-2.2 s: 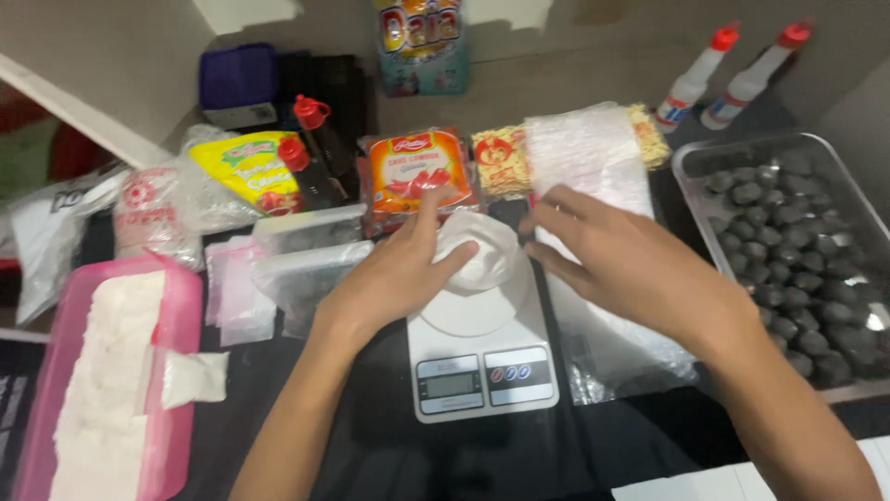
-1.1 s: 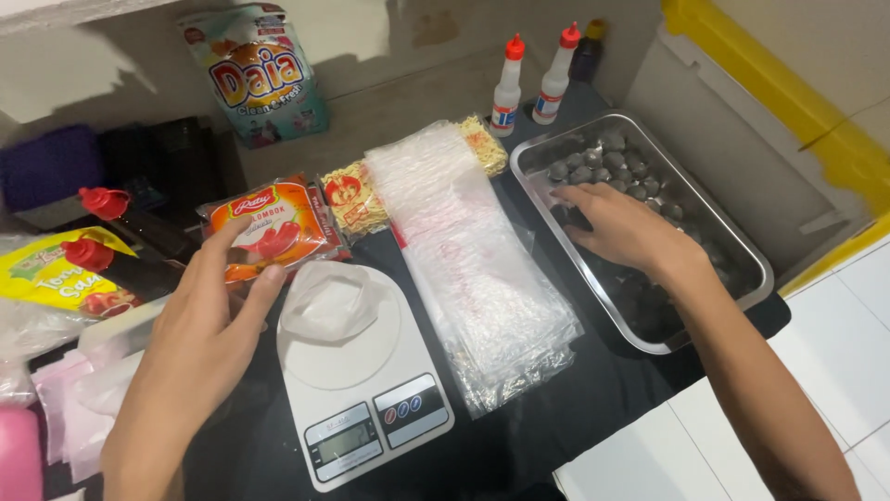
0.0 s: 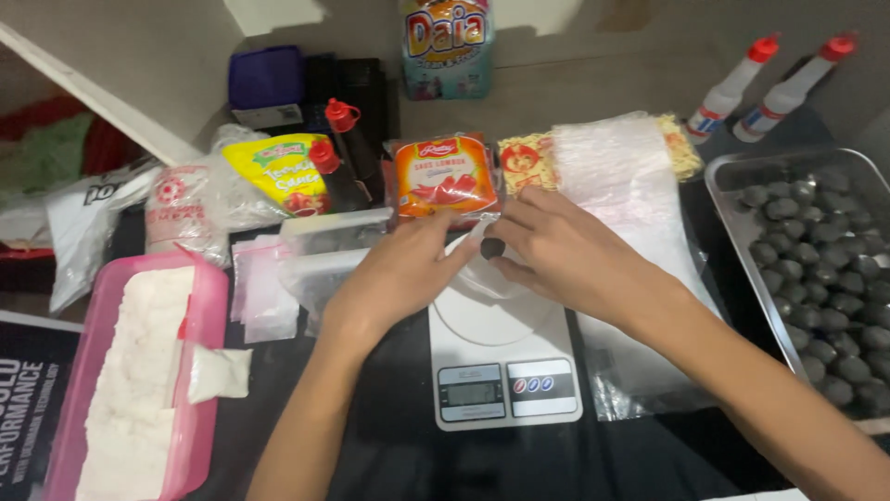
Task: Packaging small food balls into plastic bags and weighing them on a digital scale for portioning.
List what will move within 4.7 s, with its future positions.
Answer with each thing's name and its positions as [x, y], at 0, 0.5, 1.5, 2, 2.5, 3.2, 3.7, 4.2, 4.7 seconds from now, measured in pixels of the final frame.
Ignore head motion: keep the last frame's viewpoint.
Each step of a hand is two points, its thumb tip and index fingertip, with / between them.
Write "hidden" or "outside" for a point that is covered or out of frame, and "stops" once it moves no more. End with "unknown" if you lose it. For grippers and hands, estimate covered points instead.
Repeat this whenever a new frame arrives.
dark round food ball: [492, 248] [479, 263] stops
dark round food ball: hidden hidden hidden hidden hidden [595, 225] [490, 251] [480, 257] [473, 255]
left hand: [483, 238]/[471, 225] [458, 259]/[461, 231] [475, 245]/[466, 229] [482, 240]/[471, 229] [480, 242]/[469, 227] [475, 246]/[452, 221] [457, 267]/[452, 238] [457, 262]/[455, 232] [458, 262]/[456, 227]
right hand: [494, 261]/[501, 243] [487, 272]/[493, 262] [715, 244]/[711, 222] [769, 212]/[806, 206] [752, 219]/[787, 211] [596, 248]/[600, 215] [499, 266]/[494, 239] [499, 257]/[492, 250] [500, 271]/[499, 256]

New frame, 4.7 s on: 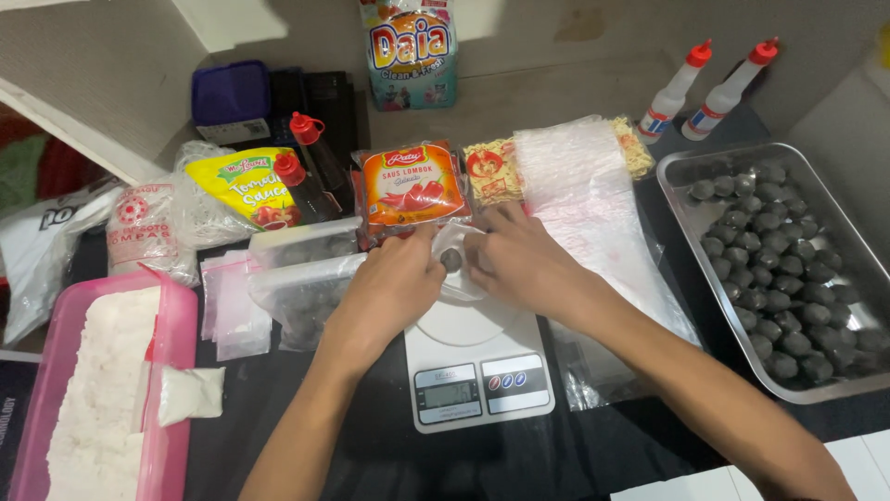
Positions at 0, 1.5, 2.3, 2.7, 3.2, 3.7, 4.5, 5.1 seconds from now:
dark round food ball: hidden hidden hidden hidden [651, 280] [467, 251] [467, 259] [460, 257]
left hand: [433, 267]/[429, 234] [437, 249]/[423, 223] [448, 255]/[433, 221] [447, 251]/[428, 217] [436, 252]/[420, 214] [441, 255]/[431, 226] [429, 261]/[420, 251] [432, 257]/[424, 236]
right hand: [474, 274]/[473, 260] [566, 318]/[557, 282] [743, 286]/[747, 269] [739, 295]/[749, 274] [655, 305]/[648, 276] [486, 279]/[476, 246] [479, 258]/[471, 245] [469, 252]/[461, 236]

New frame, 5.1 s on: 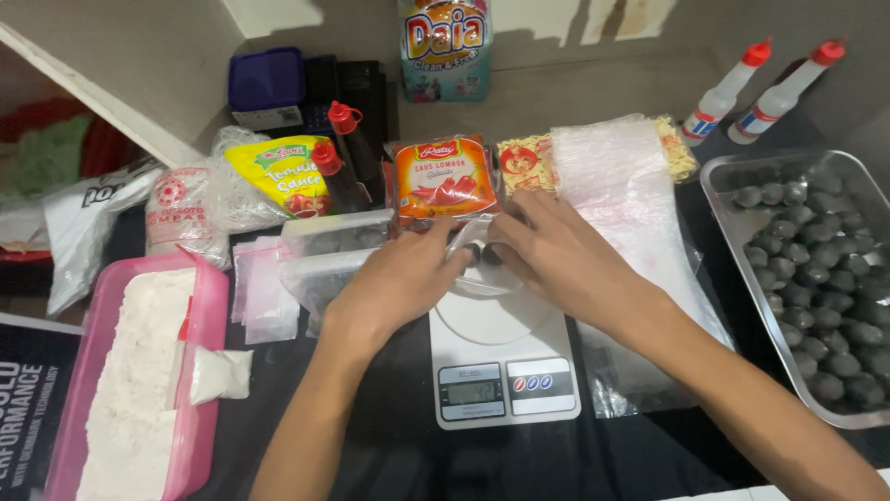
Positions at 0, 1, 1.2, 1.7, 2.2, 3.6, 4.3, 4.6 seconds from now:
left hand: [463, 253]/[455, 231] [469, 244]/[451, 228] [473, 243]/[457, 236] [475, 244]/[457, 235] [471, 243]/[455, 234] [470, 243]/[455, 234] [467, 243]/[451, 229] [456, 240]/[434, 231]
right hand: [500, 250]/[493, 234] [795, 188]/[795, 161] [784, 209]/[777, 178] [748, 215]/[743, 180] [788, 309]/[817, 253] [760, 242]/[765, 186] [747, 233]/[751, 204] [752, 201]/[767, 186]

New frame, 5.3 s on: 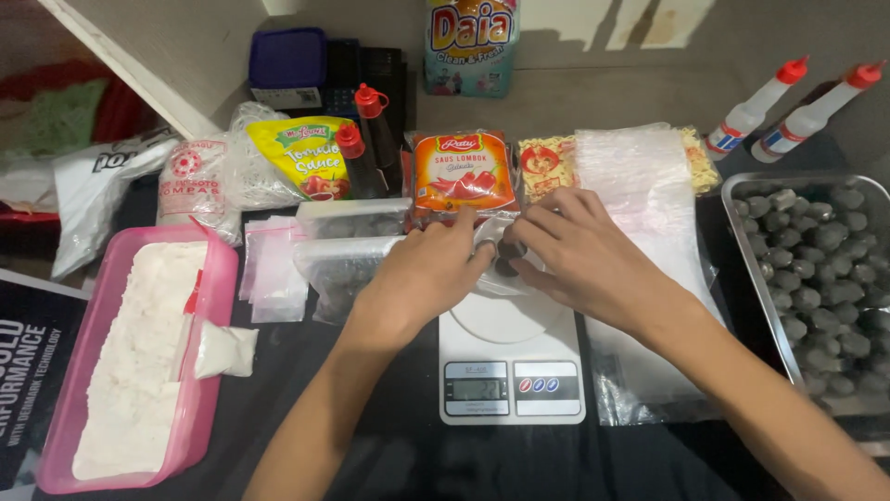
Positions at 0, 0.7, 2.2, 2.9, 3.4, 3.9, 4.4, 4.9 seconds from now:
dark round food ball: hidden hidden hidden hidden hidden [591, 242] [522, 259] [522, 266]
right hand: [518, 259]/[516, 244] [526, 256]/[514, 236] [735, 274]/[731, 250] [811, 245]/[819, 219] [801, 236]/[824, 203] [594, 262]/[587, 238] [529, 269]/[523, 253] [541, 267]/[528, 264]

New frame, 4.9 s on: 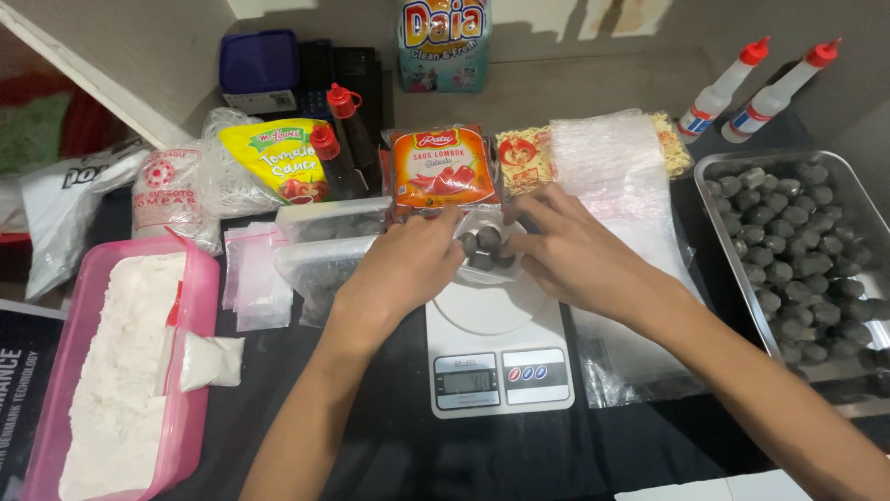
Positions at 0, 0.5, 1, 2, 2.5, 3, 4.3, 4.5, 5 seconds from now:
small clear plastic bag: [484, 248] [486, 247] [481, 246] [481, 246] [481, 246] [481, 246] [467, 248] [466, 248] [479, 255]
dark round food ball: hidden hidden hidden hidden [747, 178] [696, 172] hidden hidden [485, 265]
left hand: [451, 246]/[452, 215] [446, 238]/[455, 213] [457, 229]/[456, 210] [449, 228]/[442, 209] [447, 228]/[444, 209] [448, 226]/[442, 202] [435, 239]/[445, 217] [436, 236]/[445, 219] [446, 242]/[435, 225]
right hand: [524, 257]/[510, 255] [532, 257]/[506, 253] [612, 266]/[578, 253] [767, 179]/[779, 164] [750, 184]/[761, 186] [687, 183]/[701, 176] [468, 262]/[464, 252] [469, 257]/[462, 249] [503, 247]/[505, 242]

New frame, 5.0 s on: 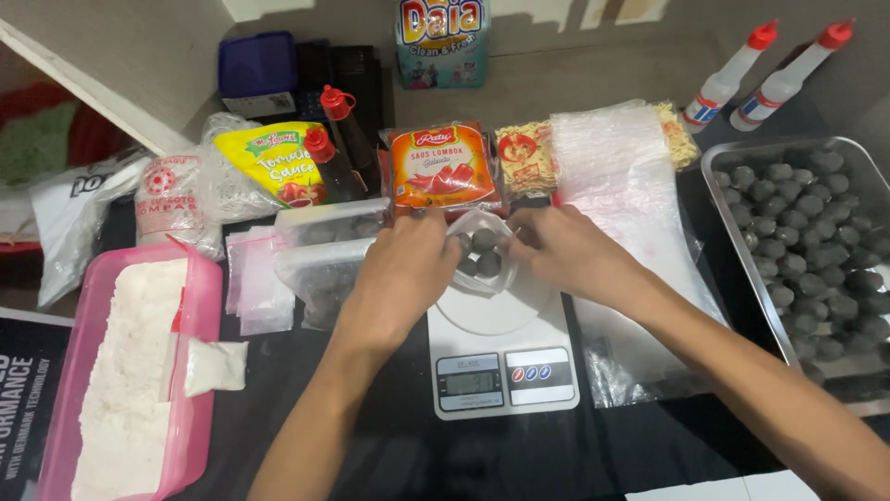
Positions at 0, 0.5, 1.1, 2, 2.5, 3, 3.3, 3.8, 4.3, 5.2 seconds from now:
small clear plastic bag: [481, 253] [489, 252] [505, 247] [506, 241] [509, 235] [507, 234] [508, 238] [502, 234] [502, 246] [497, 245]
left hand: [447, 242]/[436, 224] [460, 238]/[451, 227] [475, 243]/[475, 210] [475, 238]/[477, 210] [469, 226]/[489, 230] [474, 219]/[492, 195] [466, 227]/[492, 212] [474, 223]/[491, 196] [456, 236]/[483, 228] [457, 244]/[477, 234]
right hand: [505, 245]/[508, 240] [506, 245]/[520, 236] [522, 244]/[529, 215] [544, 223]/[546, 222] [561, 230]/[534, 220] [543, 221]/[522, 203] [562, 232]/[525, 216] [533, 233]/[526, 228] [549, 248]/[542, 264] [517, 245]/[515, 233]

